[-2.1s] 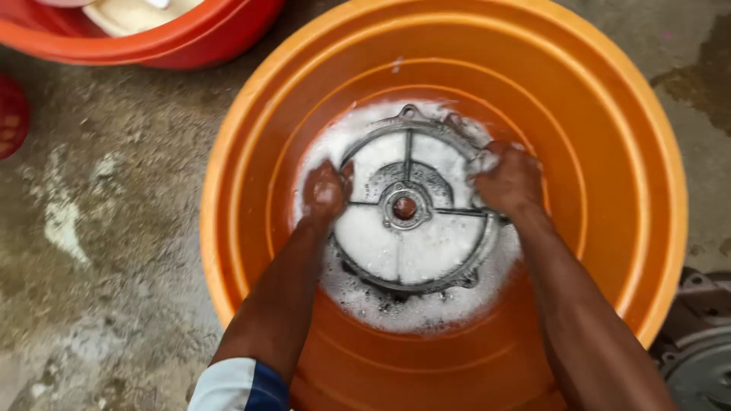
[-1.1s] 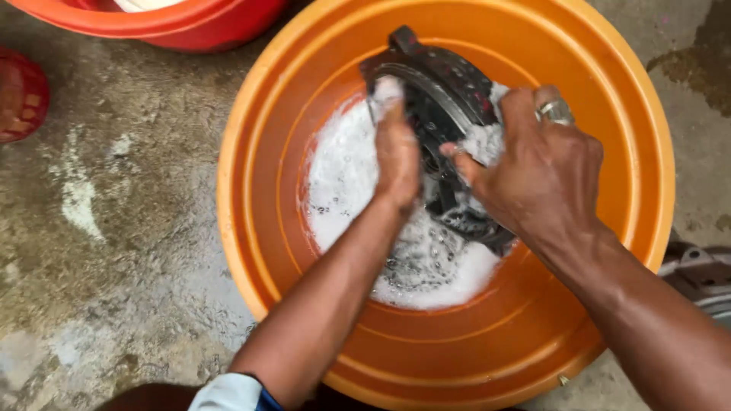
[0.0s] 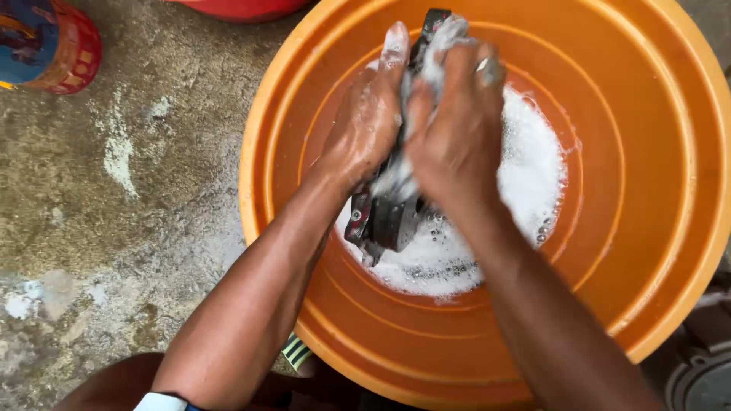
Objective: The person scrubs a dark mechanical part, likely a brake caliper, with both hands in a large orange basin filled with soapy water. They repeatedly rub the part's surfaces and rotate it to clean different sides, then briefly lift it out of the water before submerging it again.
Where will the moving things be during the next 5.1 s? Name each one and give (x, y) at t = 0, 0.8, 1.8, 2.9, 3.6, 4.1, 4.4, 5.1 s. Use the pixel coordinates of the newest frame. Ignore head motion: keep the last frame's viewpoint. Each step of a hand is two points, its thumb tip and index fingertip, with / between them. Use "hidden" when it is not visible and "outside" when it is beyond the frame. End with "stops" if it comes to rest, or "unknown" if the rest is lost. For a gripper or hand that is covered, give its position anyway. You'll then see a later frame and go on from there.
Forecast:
dark round metal housing cover: (397, 154) (417, 149) (419, 147) (439, 143) (426, 140) (420, 130) (408, 131) (409, 132)
grey scrubbing cloth: (432, 74) (454, 53) (469, 58) (510, 155) (475, 65) (460, 53) (431, 78) (479, 25)
left hand: (390, 27)/(417, 62) (420, 37)/(421, 101) (439, 33)/(424, 107) (492, 52)/(442, 106) (439, 51)/(438, 91) (426, 9)/(426, 85) (401, 16)/(458, 42) (436, 87)/(430, 38)
right hand: (425, 76)/(435, 63) (472, 29)/(472, 49) (458, 111)/(463, 119) (470, 173)/(469, 147) (488, 67)/(492, 45) (481, 12)/(476, 47) (452, 30)/(460, 54) (505, 13)/(508, 43)

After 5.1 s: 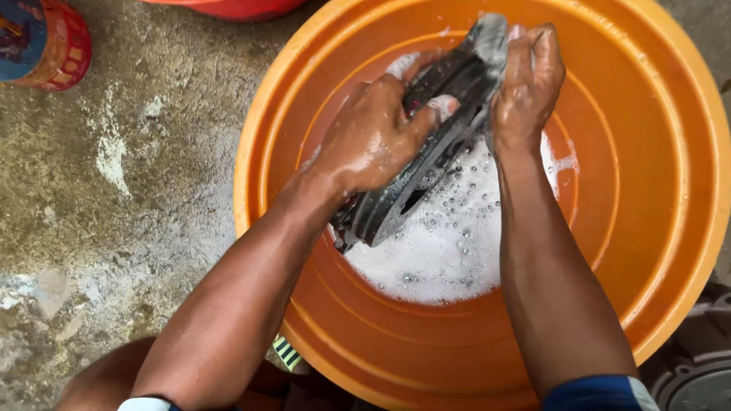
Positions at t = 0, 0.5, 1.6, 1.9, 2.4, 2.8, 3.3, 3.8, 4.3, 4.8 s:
dark round metal housing cover: (420, 146) (404, 157) (421, 169) (422, 167) (435, 176) (437, 176) (439, 183) (447, 186) (445, 182) (440, 182)
grey scrubbing cloth: (491, 46) (469, 148) (491, 152) (500, 159) (512, 166) (519, 163) (468, 102) (472, 101) (441, 140) (411, 177)
left hand: (449, 106)/(444, 58) (399, 93)/(395, 67) (378, 97)/(375, 98) (370, 100)/(361, 109) (389, 128)/(372, 134) (413, 157)/(380, 114) (404, 146)/(384, 127) (370, 124)/(373, 122) (355, 104)/(364, 106) (358, 102)/(369, 113)
right hand: (517, 36)/(519, 64) (470, 166)/(468, 164) (504, 136)/(523, 131) (508, 145)/(536, 148) (519, 153)/(544, 158) (531, 156)/(556, 160) (431, 112)/(447, 102) (459, 107)/(467, 102) (370, 167)/(367, 159) (362, 179)/(361, 157)

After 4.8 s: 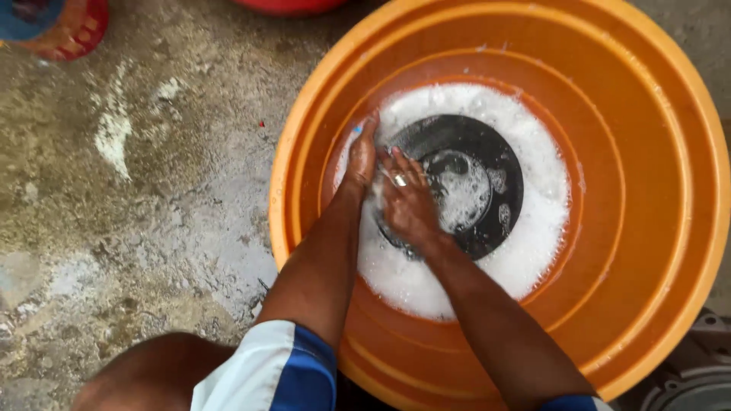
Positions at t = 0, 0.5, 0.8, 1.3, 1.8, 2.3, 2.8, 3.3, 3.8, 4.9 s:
dark round metal housing cover: (449, 187) (447, 179) (453, 186) (453, 179) (463, 185) (456, 184) (462, 182) (465, 192) (461, 182) (455, 187)
grey scrubbing cloth: (425, 180) (393, 212) (390, 210) (385, 206) (392, 199) (383, 191) (389, 228) (415, 190) (438, 213) (424, 191)
left hand: (380, 100)/(383, 112) (386, 109)/(387, 116) (386, 111)/(390, 118) (390, 110)/(393, 121) (414, 137)/(409, 124) (411, 140)/(397, 119) (432, 135)/(409, 117) (427, 138)/(403, 122) stops
right hand: (380, 178)/(379, 155) (393, 227)/(383, 202) (393, 155)/(395, 120) (382, 228)/(376, 208) (373, 220)/(373, 203) (385, 218)/(374, 194) (397, 250)/(391, 236) (407, 193)/(420, 177) (447, 198)/(447, 204) (425, 189)/(417, 196)

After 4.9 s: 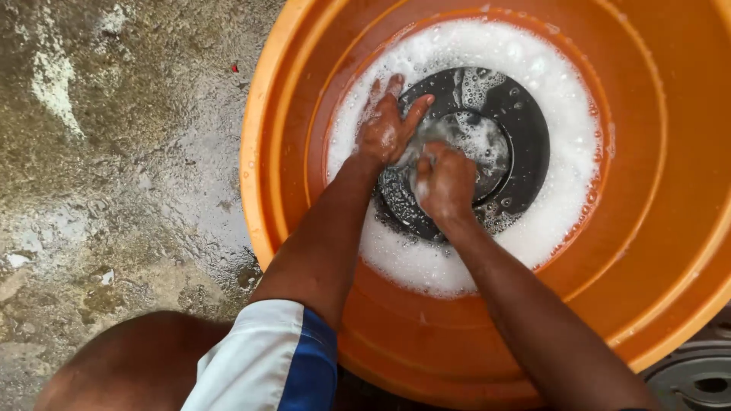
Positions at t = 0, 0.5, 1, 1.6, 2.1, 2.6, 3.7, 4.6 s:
dark round metal housing cover: (463, 154) (465, 151) (478, 159) (471, 153) (467, 151) (469, 150) stops
grey scrubbing cloth: (427, 160) (423, 147) (429, 177) (492, 190) (462, 195) (474, 196) (433, 146) (424, 176)
right hand: (429, 158)/(420, 166) (422, 151)/(421, 148) (433, 183)/(434, 182) (494, 200)/(481, 196) (469, 204)/(455, 202) (465, 214)/(470, 204) (444, 125)/(437, 128) (446, 174)/(445, 161)

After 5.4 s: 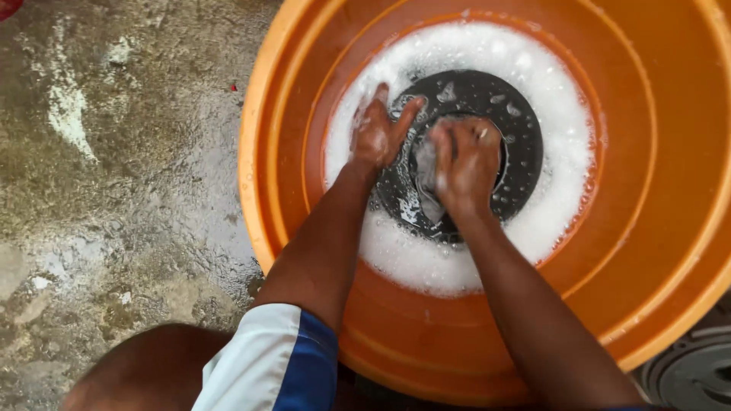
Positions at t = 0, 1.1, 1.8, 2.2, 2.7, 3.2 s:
grey scrubbing cloth: (431, 171) (436, 153) (436, 153) (434, 146) (432, 167) (431, 146)
right hand: (426, 136)/(438, 128) (523, 117)/(510, 78) (573, 105)/(516, 65) (430, 154)/(437, 133) (433, 166)/(441, 151) (440, 144)/(454, 138)

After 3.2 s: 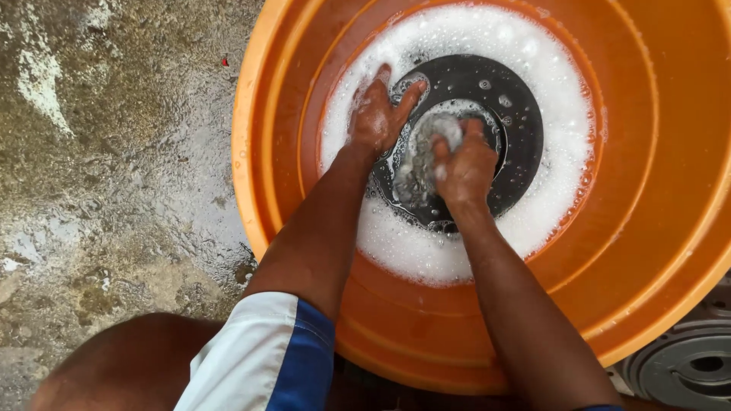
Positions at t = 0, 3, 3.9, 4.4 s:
grey scrubbing cloth: (436, 143) (451, 152) (441, 163) (454, 154)
left hand: (423, 86)/(385, 69) (412, 112)/(401, 75) (399, 110)/(409, 86) (389, 104)/(407, 88)
right hand: (446, 141)/(460, 134) (466, 149)/(475, 148) (433, 176)/(437, 161) (463, 163)/(468, 166)

